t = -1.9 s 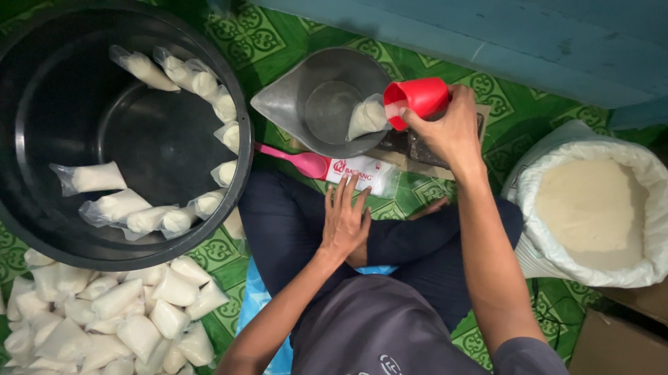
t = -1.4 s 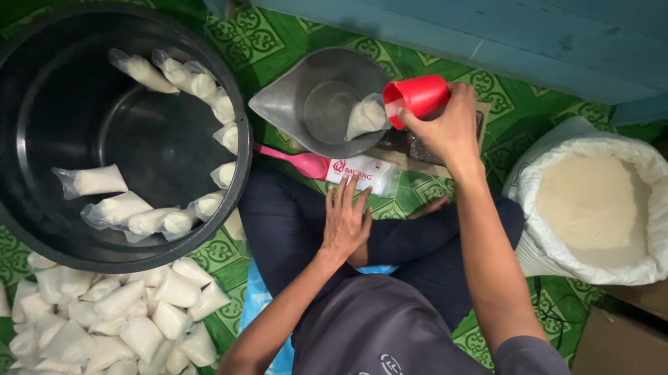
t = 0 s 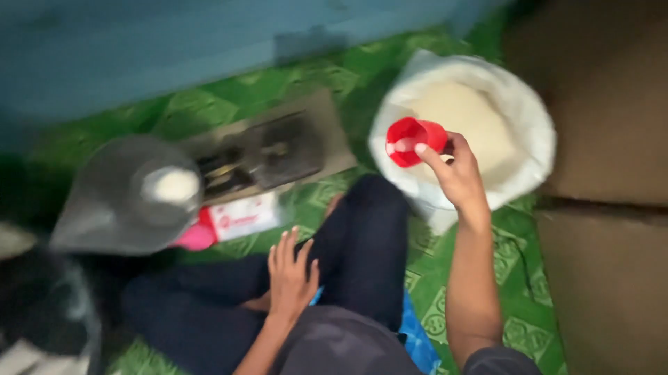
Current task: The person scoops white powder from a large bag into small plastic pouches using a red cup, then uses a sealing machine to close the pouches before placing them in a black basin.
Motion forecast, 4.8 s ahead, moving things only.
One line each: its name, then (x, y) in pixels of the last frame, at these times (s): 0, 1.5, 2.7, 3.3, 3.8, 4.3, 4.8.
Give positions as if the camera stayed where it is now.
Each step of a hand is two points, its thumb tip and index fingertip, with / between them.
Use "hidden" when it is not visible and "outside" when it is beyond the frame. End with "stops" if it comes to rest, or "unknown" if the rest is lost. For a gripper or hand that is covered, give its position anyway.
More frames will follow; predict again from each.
red plastic cup: (415, 141) (438, 138) stops
clear plastic pouch of white powder: (172, 185) (172, 185) (187, 187) (174, 186) (19, 277) outside outside
left hand: (315, 260)/(310, 241) (168, 224)/(152, 207) (180, 206)/(176, 199) (165, 209)/(159, 200) outside outside outside
right hand: (418, 145)/(431, 135) (164, 163)/(174, 133) (172, 169)/(182, 157) (181, 161)/(179, 157) (11, 257)/(22, 246) outside (221, 265)/(219, 256)

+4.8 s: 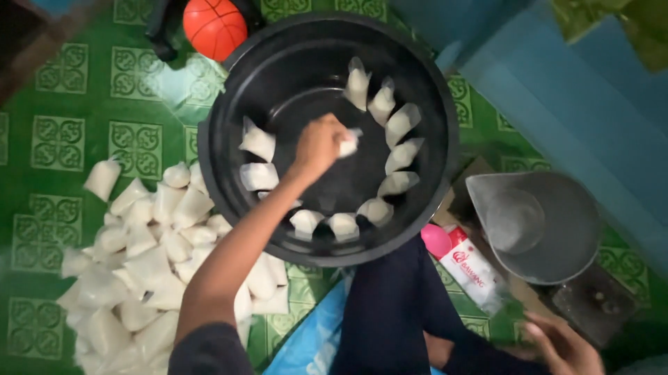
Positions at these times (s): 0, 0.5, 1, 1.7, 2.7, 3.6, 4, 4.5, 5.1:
clear plastic pouch of white powder: (347, 143) (334, 80) stops
clear plastic pouch: hidden hidden hidden hidden (537, 353) (563, 361) outside outside outside
left hand: (340, 138)/(350, 137) (324, 69)/(321, 65) (324, 67)/(323, 49) (463, 340)/(469, 337) outside (539, 364)/(533, 352) outside outside outside

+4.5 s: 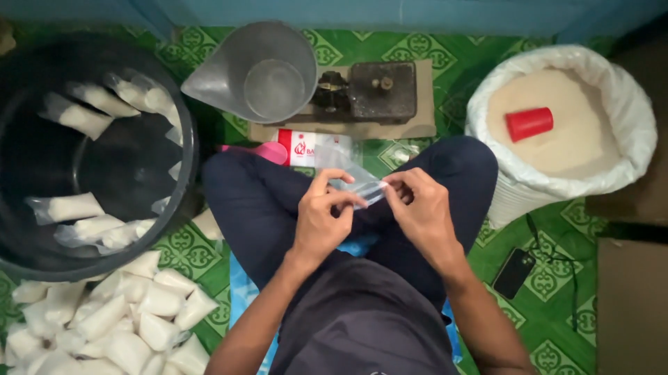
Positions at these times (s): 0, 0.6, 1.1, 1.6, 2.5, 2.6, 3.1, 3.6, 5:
red plastic cup: (529, 124) (529, 124) (532, 118) (542, 90) (584, 120) (590, 115) (600, 104) (607, 96) (552, 132)
clear plastic pouch: (350, 177) (444, 147) (502, 70) (493, 72) (546, 98) (550, 98) (559, 99) (569, 95) (572, 80)
left hand: (348, 201)/(363, 204) (466, 168)/(481, 154) (520, 98)/(527, 84) (502, 96)/(506, 79) (543, 98)/(545, 84) (549, 99)/(550, 83) (559, 104)/(562, 88) (578, 102)/(579, 87) (563, 85)/(574, 64)
right hand: (388, 188)/(386, 182) (490, 165)/(482, 161) (525, 119)/(567, 107) (543, 82)/(556, 90) (608, 103)/(619, 118) (612, 98)/(628, 114) (605, 79)/(648, 98) (598, 83)/(661, 85) (545, 117)/(554, 125)

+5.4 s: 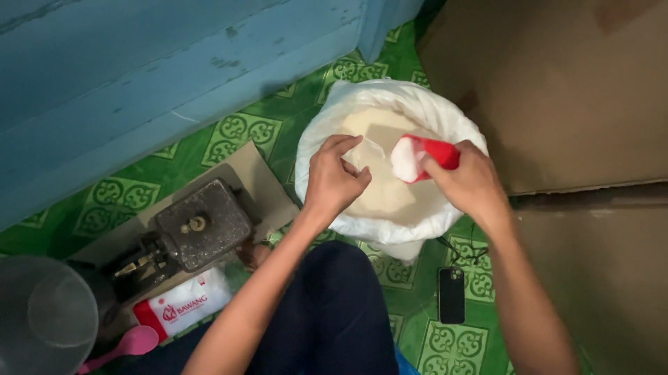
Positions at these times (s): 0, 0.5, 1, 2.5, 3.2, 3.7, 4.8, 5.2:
red plastic cup: (426, 157) (417, 143) (404, 138) (398, 157) (426, 148) (420, 139) (412, 194) (412, 194)
left hand: (363, 171)/(358, 140) (373, 172)/(367, 141) (376, 168)/(368, 139) (358, 175)/(354, 143) (372, 177)/(366, 146) (377, 176)/(373, 144) (367, 175)/(365, 145) (358, 174)/(362, 160)
right hand: (419, 161)/(447, 159) (391, 150)/(448, 133) (377, 155)/(435, 125) (382, 180)/(425, 140) (405, 158)/(453, 142) (392, 160)/(453, 130) (382, 163)/(391, 165) (388, 161)/(394, 162)

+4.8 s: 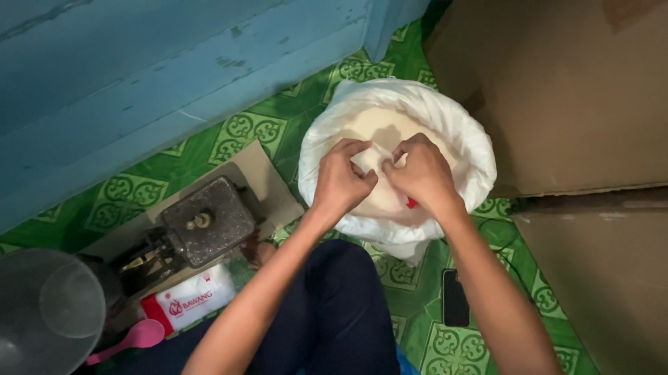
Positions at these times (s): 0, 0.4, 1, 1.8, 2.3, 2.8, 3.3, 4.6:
red plastic cup: (412, 201) (412, 201) (412, 201) (399, 187) (435, 151) (418, 131) (415, 129) (413, 190)
left hand: (370, 174)/(368, 144) (362, 173)/(366, 159) (365, 164)/(366, 144) (359, 165)/(361, 136) (368, 169)/(367, 139) (373, 172)/(374, 143) (372, 172)/(372, 143) (361, 166)/(367, 151)
right hand: (386, 162)/(395, 164) (392, 160)/(398, 161) (410, 146)/(409, 146) (379, 203)/(410, 191) (418, 158)/(459, 135) (400, 157)/(446, 104) (397, 155)/(444, 99) (396, 152)/(404, 152)

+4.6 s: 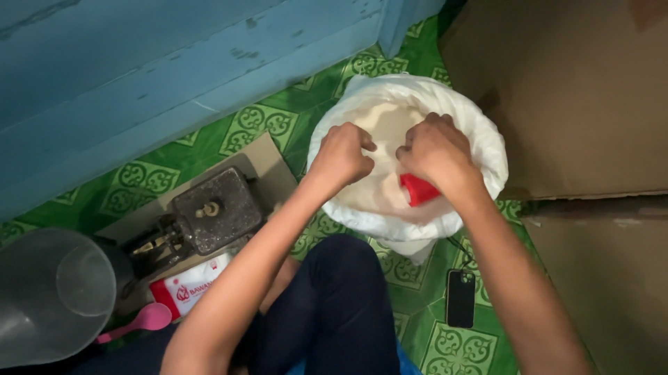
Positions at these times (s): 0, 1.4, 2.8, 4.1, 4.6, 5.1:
clear plastic pouch: (385, 161) (368, 172) (82, 266) (84, 275) stops
left hand: (369, 162)/(375, 148) (345, 152)/(357, 129) (71, 277)/(71, 261) (179, 289)/(181, 275) (400, 184)/(396, 155) (372, 164)/(366, 139)
right hand: (404, 150)/(412, 150) (394, 160)/(409, 175) (102, 255)/(128, 252) (203, 224)/(226, 234) (418, 155)/(389, 152) (398, 187)/(445, 164)

